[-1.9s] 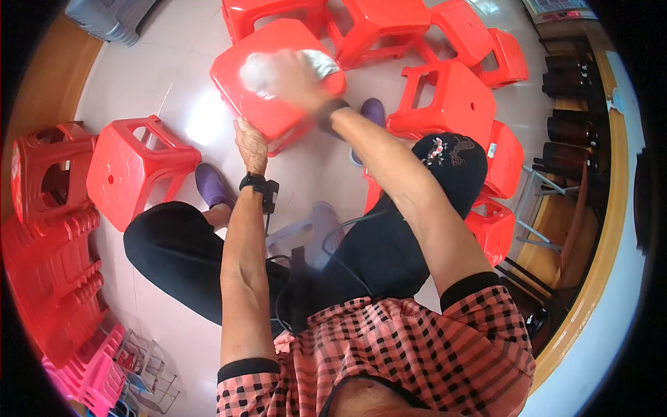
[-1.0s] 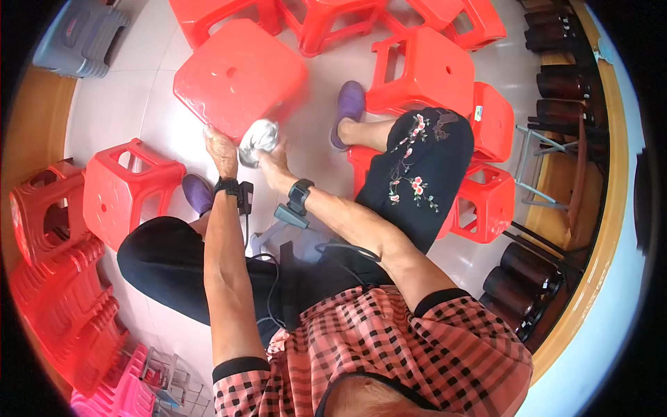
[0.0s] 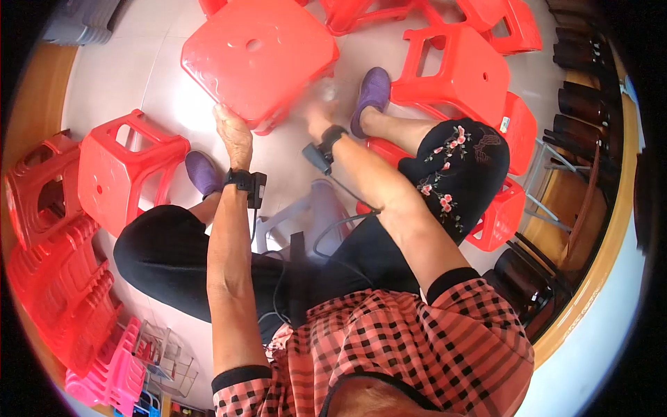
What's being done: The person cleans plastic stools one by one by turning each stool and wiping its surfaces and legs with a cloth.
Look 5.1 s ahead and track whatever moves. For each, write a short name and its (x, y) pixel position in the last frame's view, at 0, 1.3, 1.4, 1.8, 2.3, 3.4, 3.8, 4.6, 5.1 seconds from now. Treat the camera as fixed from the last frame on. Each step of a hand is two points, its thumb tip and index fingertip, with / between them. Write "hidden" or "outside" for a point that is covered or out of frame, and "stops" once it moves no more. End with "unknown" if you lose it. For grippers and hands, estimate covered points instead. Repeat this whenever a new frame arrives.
white cleaning cloth: (323, 92) (310, 71) (289, 74) (207, 67) (245, 36) outside outside (334, 138) (288, 87)
red plastic stool: (258, 60) (236, 54) (221, 59) (153, 64) (146, 60) (127, 71) (126, 72) stops
red plastic stool: outside outside outside outside outside (167, 0) outside (265, 96) (273, 103)
left hand: (218, 106)/(229, 105) (181, 101)/(193, 102) (169, 104)/(179, 107) (142, 94)/(124, 94) (168, 69)/(140, 57) (147, 67)/(119, 66) (146, 67)/(118, 67) (224, 93)/(197, 87) (218, 107)/(202, 98)
right hand: (307, 102)/(326, 102) (318, 51)/(327, 49) (294, 53)/(309, 53) (206, 64)/(218, 54) (242, 21)/(247, 19) outside outside (344, 119)/(344, 114) (296, 105)/(307, 74)

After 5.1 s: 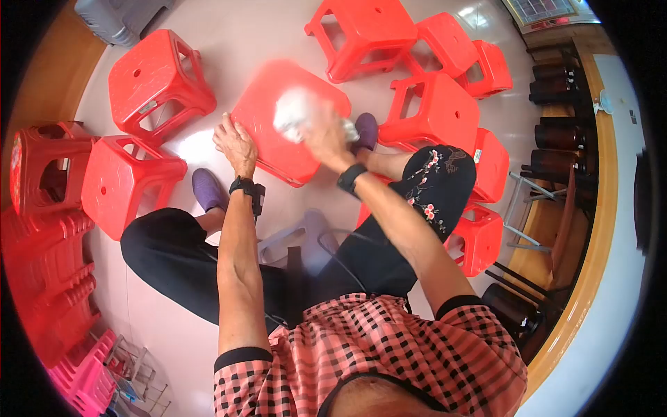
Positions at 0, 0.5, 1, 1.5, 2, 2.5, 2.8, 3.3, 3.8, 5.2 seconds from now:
white cleaning cloth: (298, 114) (309, 117) (250, 85) (243, 125) (308, 168) (344, 92) (354, 126) (324, 188) (324, 192) (225, 126)
red plastic stool: (289, 121) (284, 120) (288, 121) (294, 122) (293, 124) (291, 123) (292, 125) (292, 126) (295, 127) (282, 133)
left hand: (239, 124)/(226, 114) (236, 125)/(225, 117) (236, 127)/(226, 118) (211, 137)/(224, 136) (252, 126)/(230, 118) (256, 126)/(230, 118) (256, 127)/(229, 118) (255, 128)/(229, 118) (256, 128)/(231, 118) (211, 143)/(208, 140)
right hand: (303, 128)/(314, 105) (317, 129)/(327, 107) (257, 95)/(267, 74) (252, 140)/(255, 114) (323, 170)/(313, 147) (345, 83)/(352, 81) (358, 122)/(359, 129) (337, 158)/(339, 157) (334, 174)/(333, 173) (230, 130)/(221, 130)

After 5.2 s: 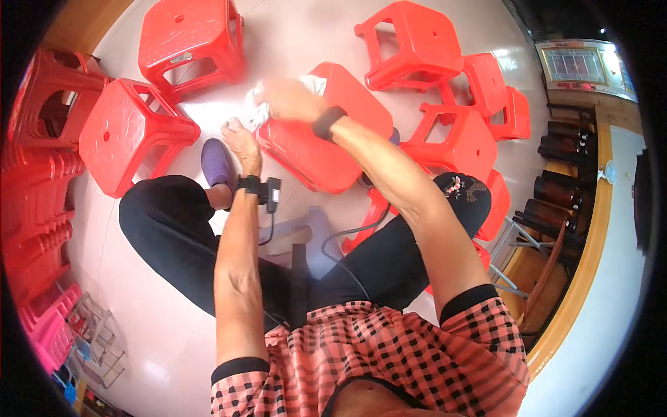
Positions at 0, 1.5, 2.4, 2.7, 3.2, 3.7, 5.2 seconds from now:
white cleaning cloth: (267, 102) (289, 148) (270, 159) (276, 191) (284, 186) (305, 77) (308, 94)
red plastic stool: (325, 127) (332, 120) (313, 122) (314, 122) (312, 117) (318, 116) (308, 114)
left hand: (243, 116)/(238, 111) (270, 131)/(275, 130) (269, 160)/(267, 163) (266, 183)/(264, 186) (274, 169)/(275, 172) (299, 84)/(291, 66) (305, 113)/(307, 94)
right hand: (271, 108)/(260, 105) (372, 119)/(394, 104) (348, 132)/(381, 114) (348, 133)/(379, 115) (347, 129)/(379, 114) (348, 127)/(379, 111) (362, 122)/(376, 112)

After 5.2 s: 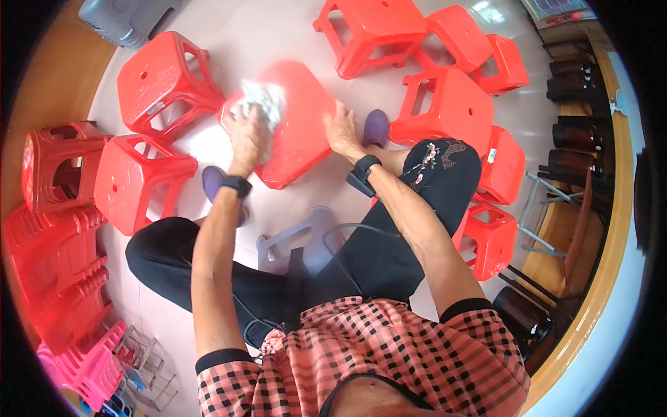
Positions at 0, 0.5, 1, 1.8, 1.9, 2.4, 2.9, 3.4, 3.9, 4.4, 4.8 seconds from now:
white cleaning cloth: (261, 107) (302, 172) (246, 121) (298, 129) (304, 123) (375, 37) (314, 98) (317, 181) (342, 100) (302, 121) (307, 60)
red plastic stool: (286, 121) (280, 118) (241, 82) (200, 84) stops
red plastic stool: (372, 32) (372, 32) (372, 32) (372, 32) (372, 32) (365, 27) (341, 53) (315, 104) (312, 107) (310, 117) (308, 121)
left hand: (263, 125)/(259, 107) (318, 176)/(327, 156) (252, 125)/(247, 91) (289, 125)/(280, 114) (306, 125)/(296, 112) (304, 166)/(299, 159) (288, 148)/(283, 141) (276, 136)/(270, 133) (273, 133)/(269, 130) (265, 153)/(277, 154) (266, 155)/(271, 153)
right hand: (323, 116)/(338, 101) (323, 114)/(335, 102) (314, 139)/(323, 130) (295, 117)/(296, 116) (301, 111)/(300, 110) (391, 25)/(377, 24) (327, 79)/(317, 82) (314, 160)/(312, 161) (331, 118)/(351, 103) (312, 135)/(318, 108) (307, 72)/(314, 54)

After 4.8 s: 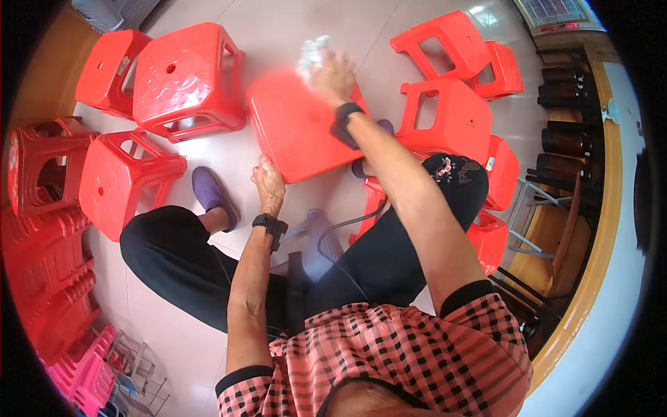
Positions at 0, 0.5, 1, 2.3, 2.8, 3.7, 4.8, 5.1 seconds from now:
white cleaning cloth: (314, 58) (251, 119) (352, 93) (344, 85) (289, 156) (357, 154) (286, 94) (274, 93)
red plastic stool: (306, 122) (312, 117) (311, 119) (309, 120) (310, 117) (308, 116) (282, 58) (280, 50)
left hand: (264, 158)/(268, 154) (264, 159)/(270, 158) (263, 158)/(272, 162) (265, 159)/(273, 160) (267, 153)/(275, 152) (291, 158)/(276, 161) (290, 140)/(277, 118) (313, 139)/(305, 123)
right hand: (313, 71)/(322, 52) (257, 123)/(250, 109) (356, 107)/(359, 90) (347, 95)/(355, 79) (301, 174)/(306, 156) (358, 148)/(359, 155) (286, 81)/(281, 88) (270, 84)/(267, 88)

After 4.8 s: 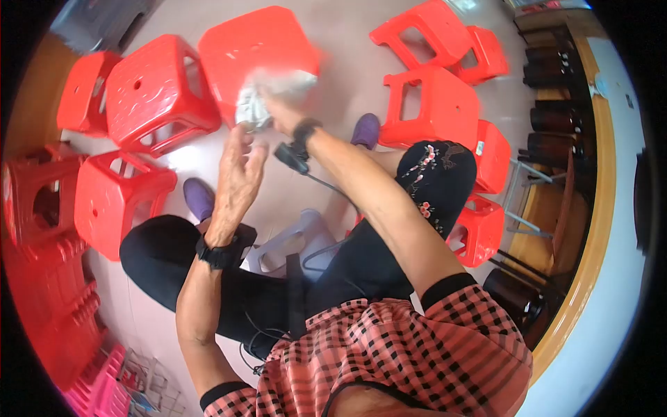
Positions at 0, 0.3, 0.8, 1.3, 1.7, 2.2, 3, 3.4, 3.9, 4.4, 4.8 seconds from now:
white cleaning cloth: (263, 98) (250, 98) (422, 72) (457, 254) (428, 255) (405, 207) (463, 109) (398, 104) (351, 131) (415, 120) (356, 75)
red plastic stool: (258, 63) (255, 54) (242, 58) stops
red plastic stool: (368, 189) (368, 189) (368, 189) (409, 218) (402, 212) (396, 154) (359, 136) (357, 110) (356, 112) (366, 125) (369, 130)
left hand: (264, 145)/(251, 124) (287, 141)/(279, 127) (304, 140)/(298, 130) (286, 140)/(281, 134) (301, 139)/(295, 130) (309, 138)/(301, 128) (315, 135)/(304, 121) (307, 109)/(295, 93) (299, 109)/(289, 90) (322, 134)/(315, 115) (325, 134)/(318, 119)
right hand: (261, 85)/(257, 92) (244, 91)/(243, 94) (439, 60)/(423, 56) (465, 245)/(455, 240) (439, 248)/(428, 244) (416, 200)/(404, 196) (463, 104)/(459, 104) (391, 113)/(408, 92) (350, 160)/(360, 137) (407, 131)/(420, 120) (348, 88)/(360, 72)

